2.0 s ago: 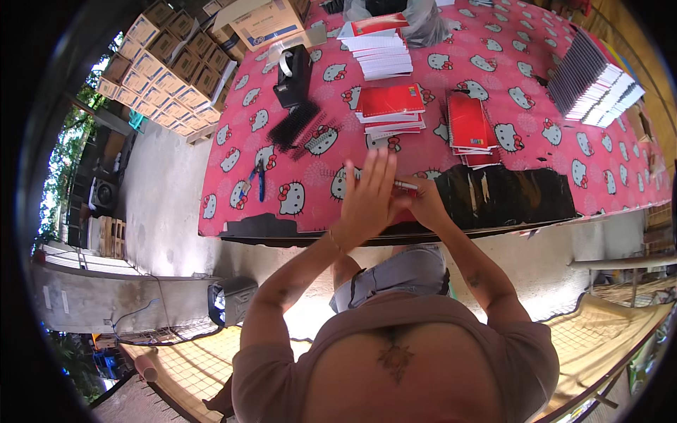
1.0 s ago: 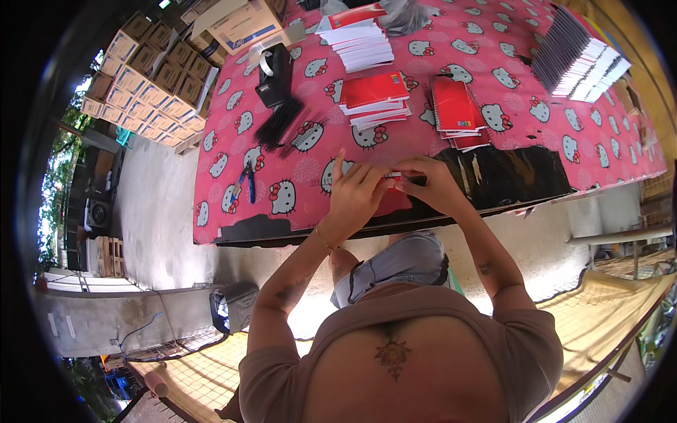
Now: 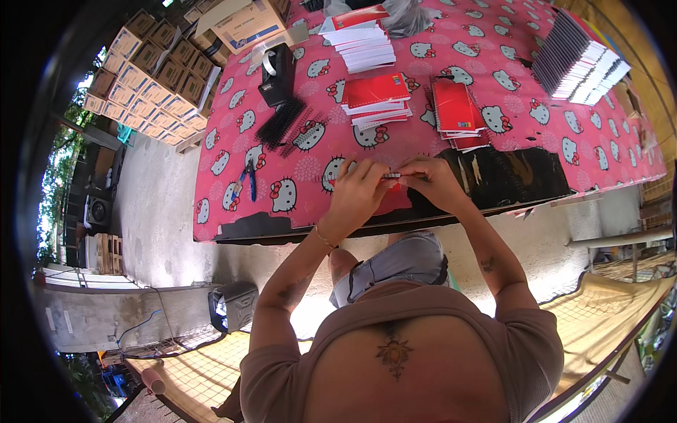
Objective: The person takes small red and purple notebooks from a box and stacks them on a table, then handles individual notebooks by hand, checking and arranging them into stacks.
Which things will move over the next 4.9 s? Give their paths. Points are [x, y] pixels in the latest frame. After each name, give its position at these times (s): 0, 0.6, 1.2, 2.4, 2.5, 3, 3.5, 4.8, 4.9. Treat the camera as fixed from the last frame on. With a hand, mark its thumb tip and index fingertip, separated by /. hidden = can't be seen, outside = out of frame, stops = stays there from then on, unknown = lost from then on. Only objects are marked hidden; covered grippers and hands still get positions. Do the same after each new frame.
small red notebook: [385, 184] [380, 189] [450, 120] [458, 108] stops
small red notebook: [377, 91] [377, 91] [375, 88] [388, 166] stops
left hand: [390, 180]/[387, 169] [386, 186]/[382, 172] [386, 106]/[389, 88] [333, 167]/[330, 159] [334, 164]/[334, 156] [344, 167]/[342, 161] [348, 164]/[345, 159] [355, 164]/[356, 154] [361, 163]/[361, 152]
right hand: [406, 179]/[401, 171] [404, 182]/[404, 178] [457, 117]/[462, 100] [399, 169]/[393, 155] [397, 167]/[392, 152] [397, 172]/[391, 159] [400, 175]/[397, 160] stops

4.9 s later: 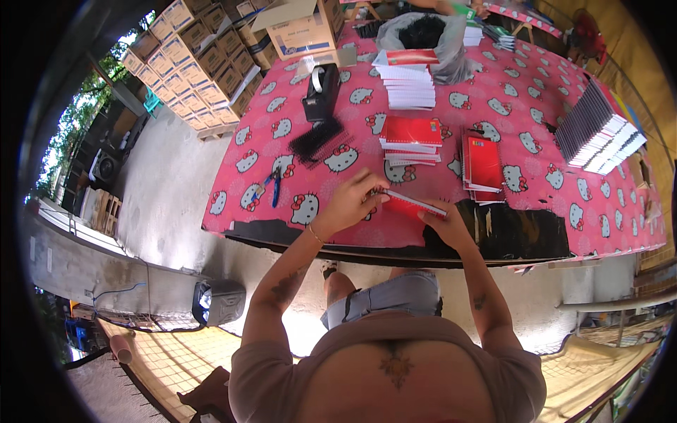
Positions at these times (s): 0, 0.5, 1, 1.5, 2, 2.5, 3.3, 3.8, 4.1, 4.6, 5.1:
small red notebook: [413, 206] [413, 205] [409, 209] [409, 209] [398, 217] [404, 225] [419, 223] [485, 156] stops
small red notebook: [413, 131] [413, 131] [413, 131] [413, 131] [413, 131] [413, 131] [413, 131] [411, 133] [411, 133] [419, 203] [412, 209]
black spiral binding coil: [370, 185] [372, 171] [379, 186] [387, 190] [388, 200] [392, 207] [422, 211] hidden hidden hidden hidden
left hand: [386, 196]/[388, 186] [393, 223]/[385, 186] [406, 250]/[399, 210] [421, 241]/[414, 198] [425, 247]/[415, 204] [429, 243]/[422, 204] [423, 217]/[424, 205] [395, 149]/[406, 139] [401, 146]/[406, 137] [404, 207]/[402, 184] [362, 159]/[362, 152]
right hand: [420, 215]/[416, 203] [421, 209]/[417, 194] [416, 211]/[411, 194] [418, 213]/[413, 196] [413, 221]/[407, 203] [409, 223]/[405, 208] [436, 213]/[441, 205] [473, 184]/[478, 158] [433, 189]/[447, 158] [425, 207]/[437, 191] [420, 210]/[431, 194]

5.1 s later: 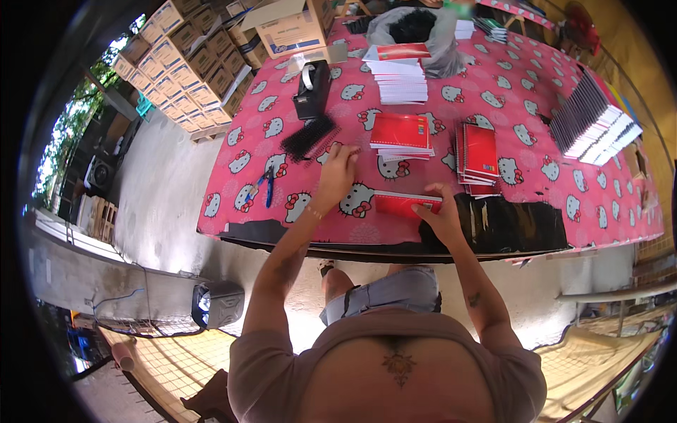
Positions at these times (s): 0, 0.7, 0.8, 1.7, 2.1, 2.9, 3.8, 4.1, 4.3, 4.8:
small red notebook: [406, 205] [401, 205] [402, 206] [404, 210] [398, 215] [401, 220] [393, 215] [388, 225] stops
black spiral binding coil: [336, 151] [357, 193] [357, 193] [354, 184] [362, 192] [378, 195] [387, 202] [387, 207] stops
left hand: [354, 156]/[354, 149] [366, 201]/[367, 192] [366, 198]/[367, 191] [378, 210]/[371, 178] [391, 219]/[370, 180] [401, 215]/[381, 170] [400, 222]/[398, 191] [411, 244]/[399, 205] [414, 237]/[398, 195] [401, 213]/[402, 201]
right hand: [415, 206]/[426, 190] [410, 208]/[409, 199] [411, 208]/[410, 199] [410, 208]/[409, 200] [402, 213]/[403, 204] [403, 215]/[402, 203] [399, 215]/[396, 200] [401, 220]/[397, 203] [398, 221]/[392, 204] [394, 224]/[392, 211]

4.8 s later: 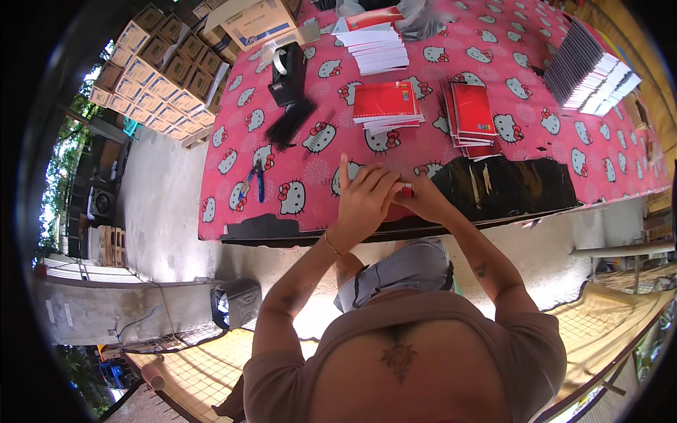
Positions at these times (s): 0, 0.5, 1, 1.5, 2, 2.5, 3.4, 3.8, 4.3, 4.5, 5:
small red notebook: [389, 197] [391, 197] [427, 137] [474, 107] stops
small red notebook: [385, 99] [385, 99] [385, 99] [382, 99] [401, 170] [397, 177] [397, 183] [396, 182] [395, 190] stops
black spiral binding coil: hidden hidden hidden hidden [329, 121] [346, 170] [342, 162] [354, 164] [355, 170] [364, 174] [368, 173]
left hand: [397, 187]/[396, 175] [401, 192]/[395, 179] [427, 165]/[429, 146] [381, 132]/[391, 114] [340, 123]/[335, 120] [348, 172]/[348, 166] [388, 209]/[364, 175] [394, 188]/[360, 145] [396, 185]/[367, 144] [379, 185]/[371, 161] [376, 181]/[374, 171]
right hand: [392, 199]/[388, 185] [416, 187]/[410, 181] [423, 172]/[436, 139] [452, 132]/[468, 94] [406, 175]/[404, 163] [405, 180]/[398, 168] [399, 180]/[394, 166] [396, 182]/[390, 169] [392, 187]/[386, 172] stops

